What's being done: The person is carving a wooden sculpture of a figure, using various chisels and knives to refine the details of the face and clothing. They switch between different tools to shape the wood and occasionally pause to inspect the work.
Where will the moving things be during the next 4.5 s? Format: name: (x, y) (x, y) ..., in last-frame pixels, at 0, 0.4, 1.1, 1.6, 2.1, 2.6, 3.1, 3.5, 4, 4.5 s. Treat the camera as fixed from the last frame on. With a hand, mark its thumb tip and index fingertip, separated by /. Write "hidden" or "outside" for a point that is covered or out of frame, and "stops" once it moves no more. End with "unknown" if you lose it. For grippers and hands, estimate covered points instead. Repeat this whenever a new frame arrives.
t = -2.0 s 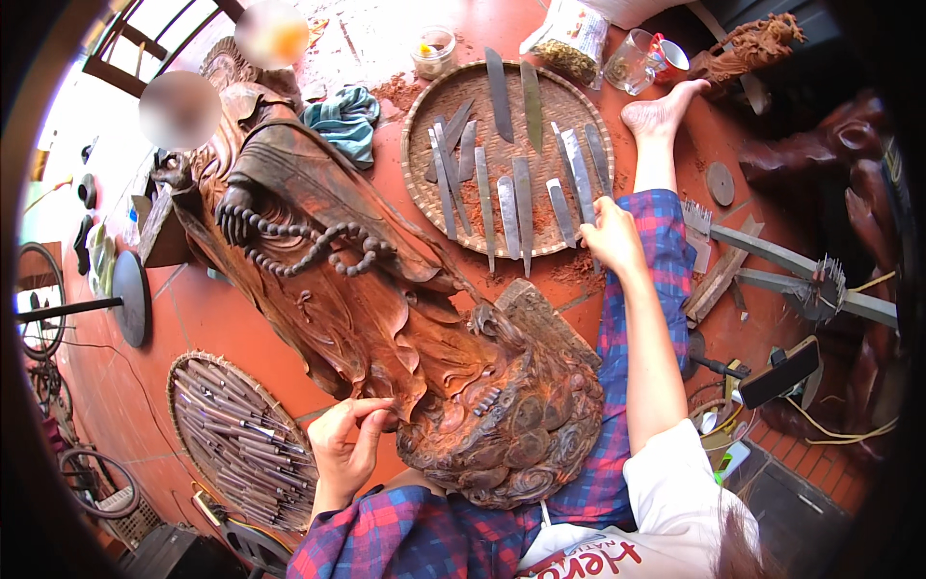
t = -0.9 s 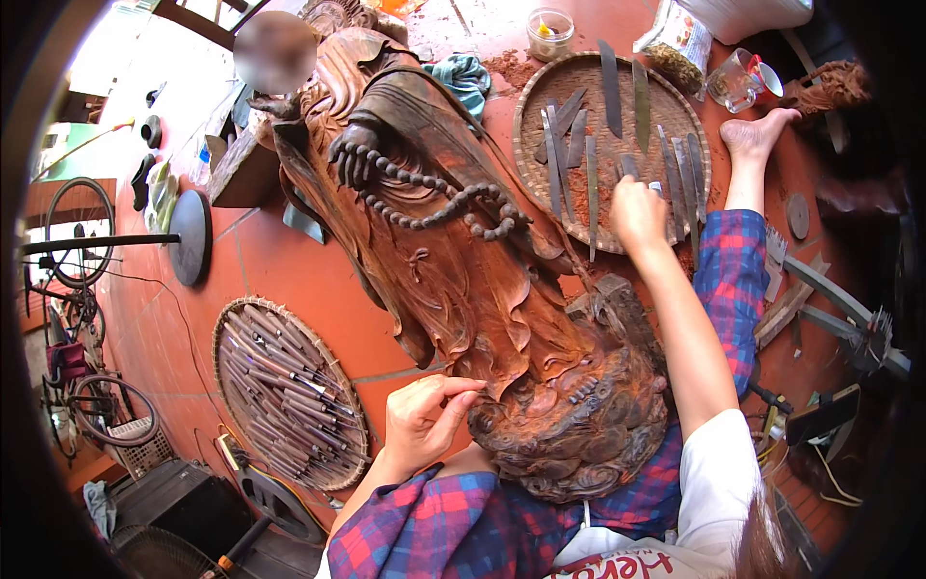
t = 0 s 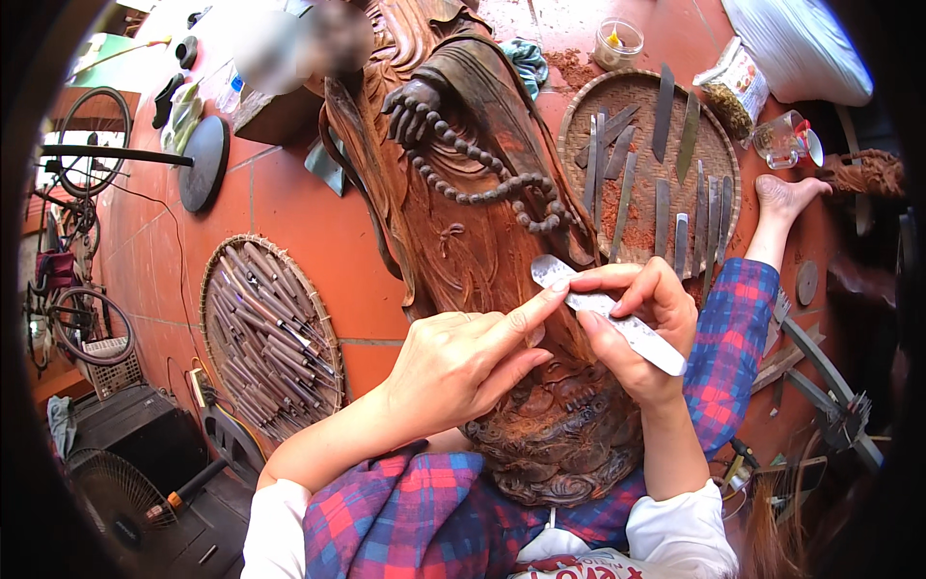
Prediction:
flat steel scraper blade with rounded ends: (608, 314) (594, 311) (593, 290) (614, 310) (602, 304) (586, 289) (588, 295) (580, 299) (595, 299) (615, 314)
left hand: (538, 359)/(556, 282) (535, 356)/(556, 285) (537, 362)/(553, 276) (544, 381)/(563, 288) (546, 375)/(558, 278) (547, 374)/(547, 265) (540, 383)/(546, 268) (539, 385)/(544, 270) (550, 385)/(553, 268) (555, 400)/(568, 289)
right hand: (580, 318)/(613, 311) (568, 303)/(604, 317) (572, 286)/(606, 302) (581, 294)/(609, 309) (574, 289)/(605, 305) (564, 278)/(599, 302) (560, 283)/(591, 302) (558, 289)/(588, 305) (565, 282)/(592, 295) (584, 301)/(612, 315)

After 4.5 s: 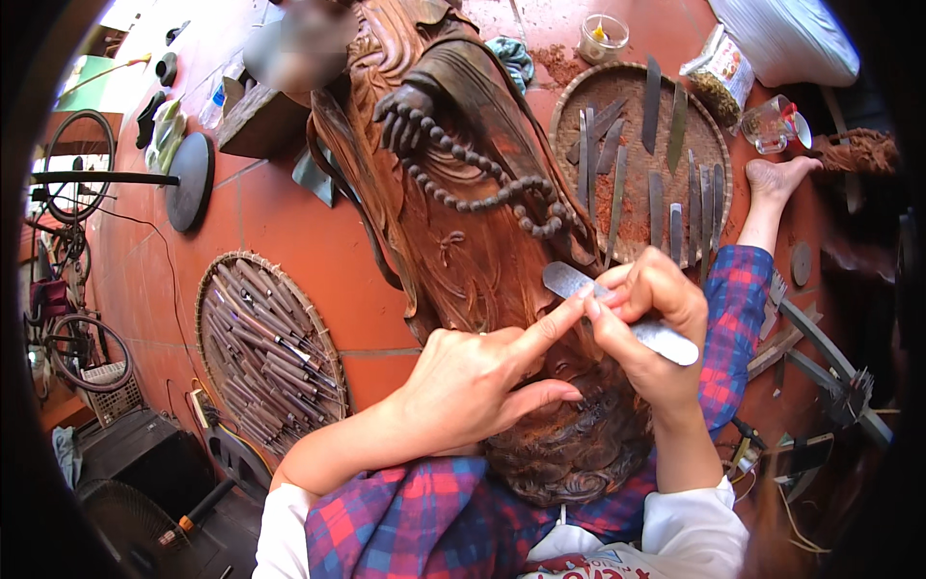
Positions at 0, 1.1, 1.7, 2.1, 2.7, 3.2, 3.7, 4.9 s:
flat steel scraper blade with rounded ends: (619, 313) (618, 319) (613, 316) (622, 313) (622, 301) (630, 322) (613, 336) (617, 313)
left hand: (565, 401)/(571, 290) (557, 409)/(566, 285) (556, 412)/(567, 294) (551, 407)/(569, 290) (552, 401)/(570, 286) (594, 402)/(615, 352) (605, 315)/(650, 324) (599, 305)/(648, 305)
right hand: (588, 302)/(616, 314) (580, 289)/(614, 310) (581, 300)/(624, 324) (584, 292)/(628, 319) (586, 284)/(624, 314) (613, 310)/(610, 297) (592, 329)/(585, 301) (604, 302)/(591, 285)

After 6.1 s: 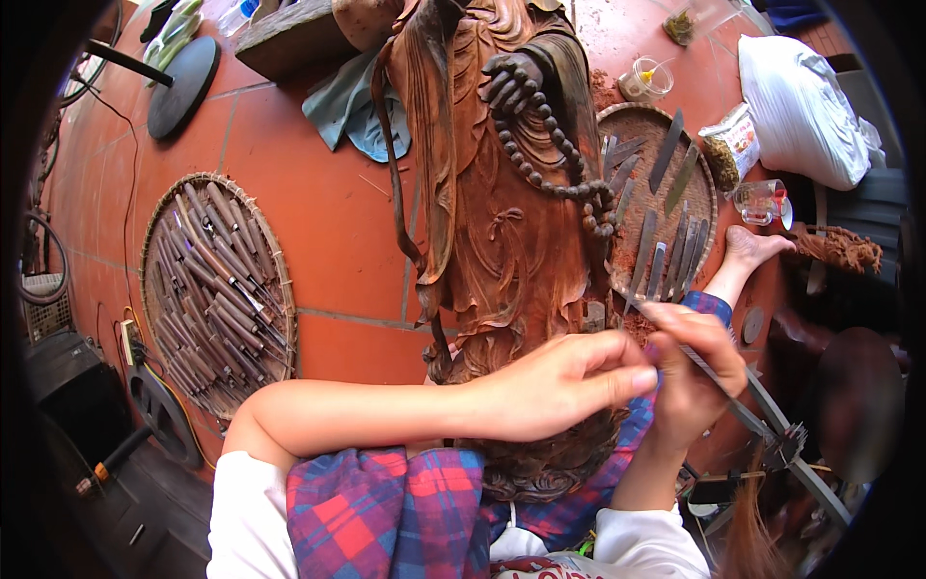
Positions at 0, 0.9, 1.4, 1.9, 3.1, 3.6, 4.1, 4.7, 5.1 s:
flat steel scraper blade with rounded ends: (676, 345) (622, 336) (624, 339) (645, 270) (625, 258) stops
small dark scrap of sandpaper: hidden hidden hidden hidden (687, 263) (601, 333) (548, 320) (567, 306) (523, 346)
left hand: (638, 388)/(629, 388) (551, 368)/(586, 291) (548, 389)/(586, 313) outside (502, 331)/(518, 343) (517, 321)/(537, 324) (517, 339)/(539, 321) (489, 354)/(550, 296) (507, 359)/(551, 264)
right hand: (648, 334)/(658, 318) (596, 311)/(626, 334) (597, 325)/(621, 344) (639, 261)/(642, 267) (686, 260)/(690, 262) (620, 317)/(623, 307) (555, 330)/(559, 316) (569, 319)/(576, 302) (548, 339)/(540, 323)

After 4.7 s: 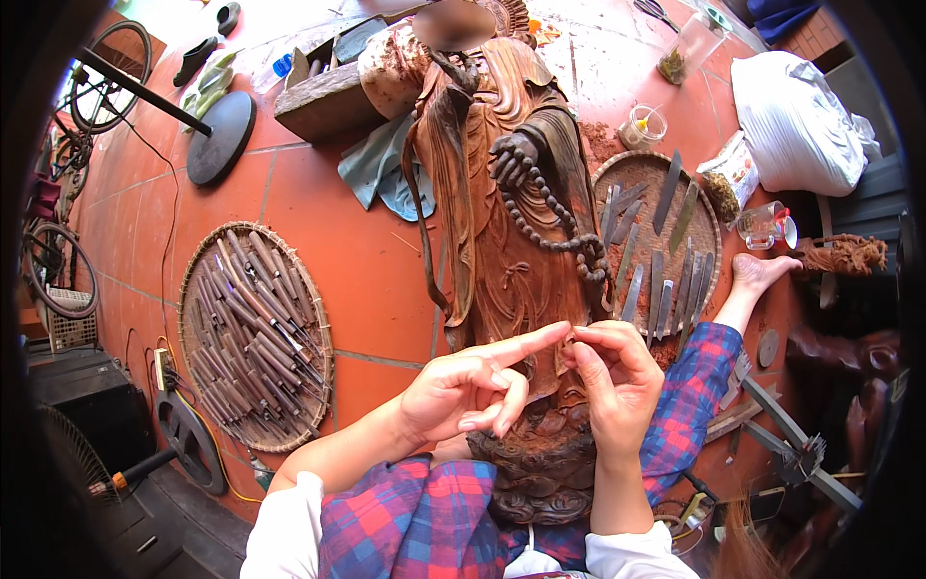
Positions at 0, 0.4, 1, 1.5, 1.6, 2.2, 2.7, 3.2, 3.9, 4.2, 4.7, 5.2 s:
small dark scrap of sandpaper: (570, 340) (533, 374) (529, 366) (540, 357) (539, 359) (607, 422) outside outside hidden hidden hidden hidden
left hand: (504, 379)/(557, 333) (522, 387)/(554, 305) (530, 372)/(552, 294) (524, 363)/(561, 302) (525, 361)/(568, 304) (571, 410)/(681, 381) outside outside outside outside/(544, 577) outside/(539, 573) outside/(538, 572)
right hand: (573, 351)/(578, 336) (555, 368)/(548, 355) (542, 356)/(532, 350) (547, 348)/(539, 352) (551, 349)/(543, 353) (630, 407)/(617, 414) outside outside outside outside outside outside

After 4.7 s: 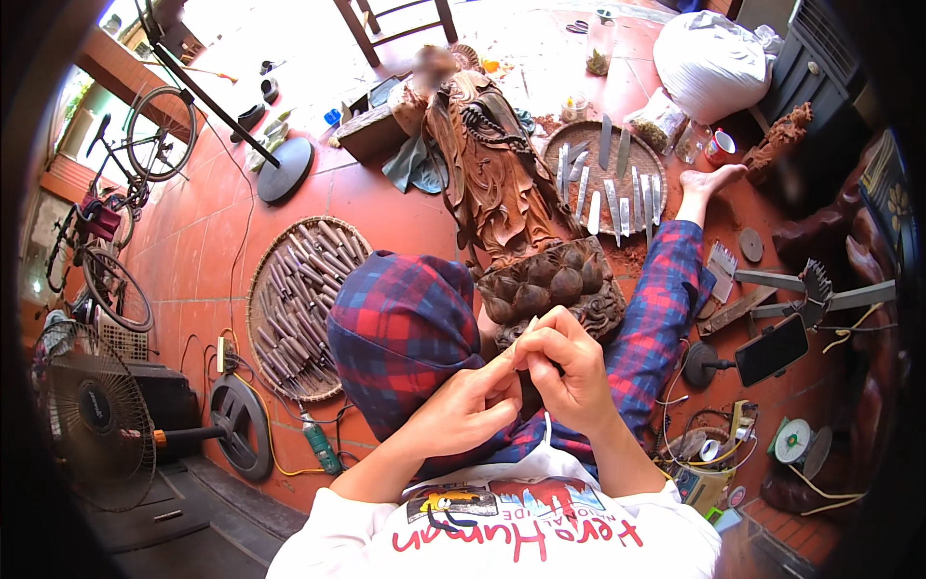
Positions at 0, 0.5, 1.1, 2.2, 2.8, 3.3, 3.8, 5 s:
left hand: (511, 404)/(533, 335) (511, 402)/(530, 327) (515, 370)/(517, 299) (520, 369)/(525, 300) (520, 366)/(518, 301) (519, 365)/(516, 300) (521, 368)/(524, 301) unknown

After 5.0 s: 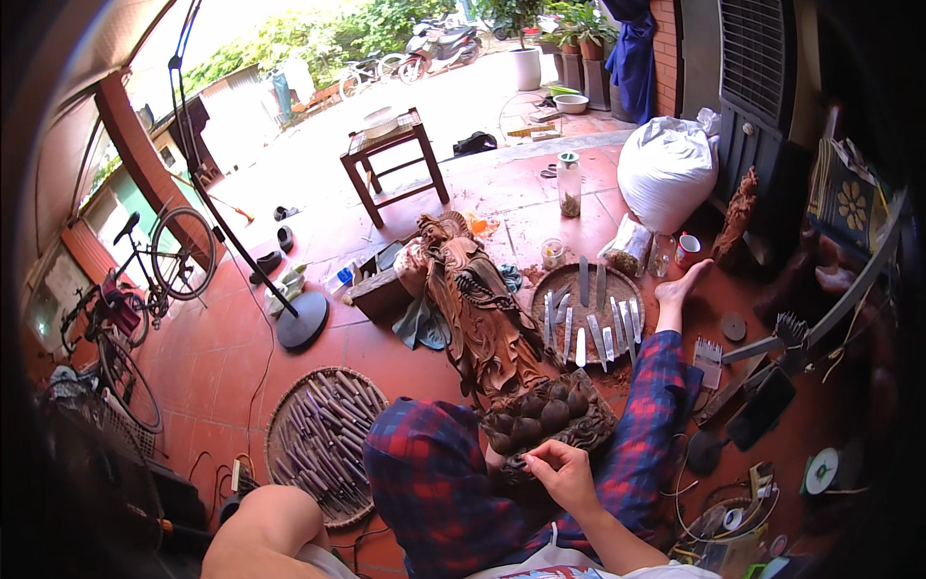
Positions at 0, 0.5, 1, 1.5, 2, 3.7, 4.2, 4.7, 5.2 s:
right hand: (528, 458)/(526, 460) (530, 454)/(529, 455) (534, 441)/(534, 443) (530, 430)/(540, 422) (545, 433)/(538, 430) (566, 430)/(566, 436) (564, 433)/(568, 438) (559, 438)/(567, 444) (559, 434)/(556, 433)

